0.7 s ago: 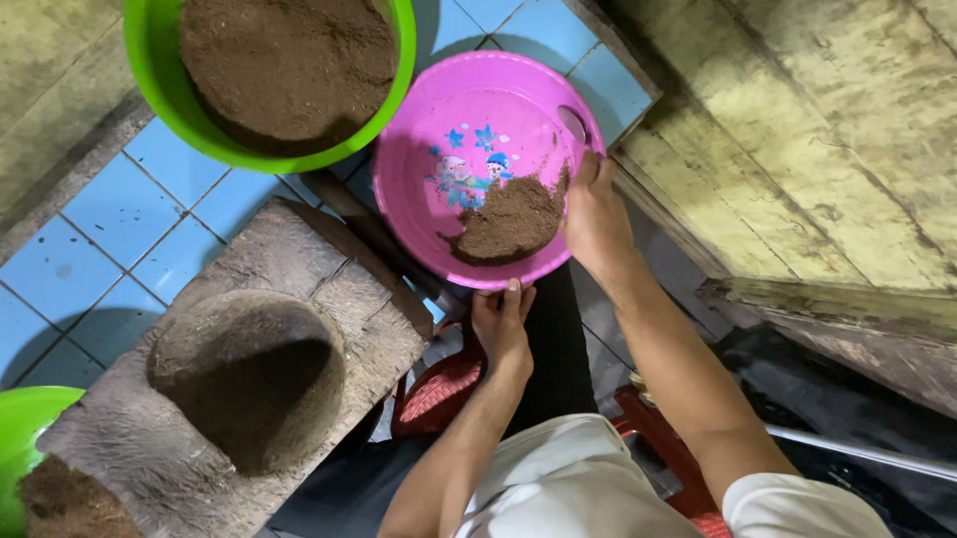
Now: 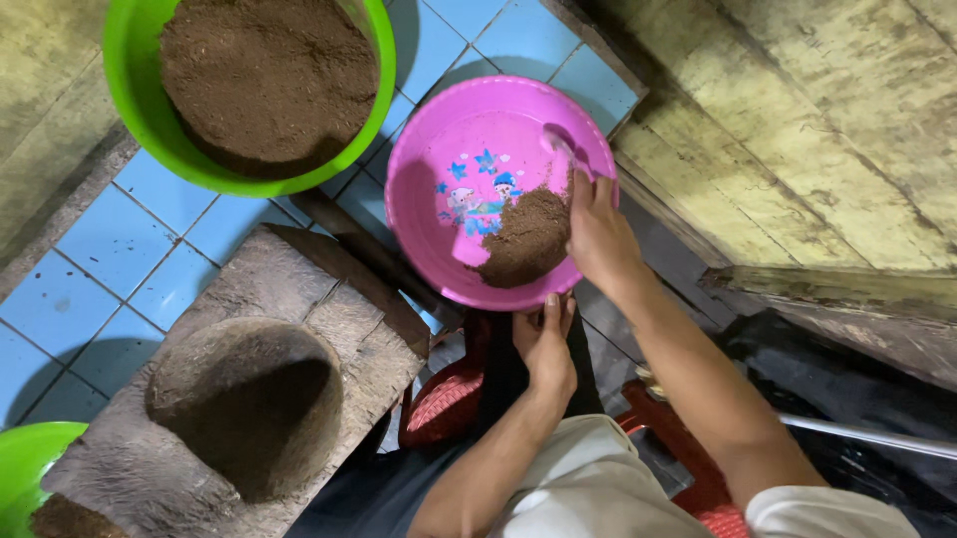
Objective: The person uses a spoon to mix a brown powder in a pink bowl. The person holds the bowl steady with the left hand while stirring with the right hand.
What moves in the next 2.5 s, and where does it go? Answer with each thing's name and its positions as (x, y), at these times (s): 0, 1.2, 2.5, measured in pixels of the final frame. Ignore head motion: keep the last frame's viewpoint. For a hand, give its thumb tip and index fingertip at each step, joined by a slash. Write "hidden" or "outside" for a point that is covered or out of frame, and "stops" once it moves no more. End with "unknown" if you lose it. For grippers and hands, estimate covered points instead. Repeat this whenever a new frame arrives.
pink plastic bowl: (501, 193) (496, 191) (475, 180)
metal spoon: (567, 148) (559, 211) (524, 213)
left hand: (553, 293)/(541, 291) (545, 293)/(535, 295) (504, 292)/(495, 295)
right hand: (579, 244)/(578, 177) (591, 285)/(575, 230) (570, 253)/(541, 223)

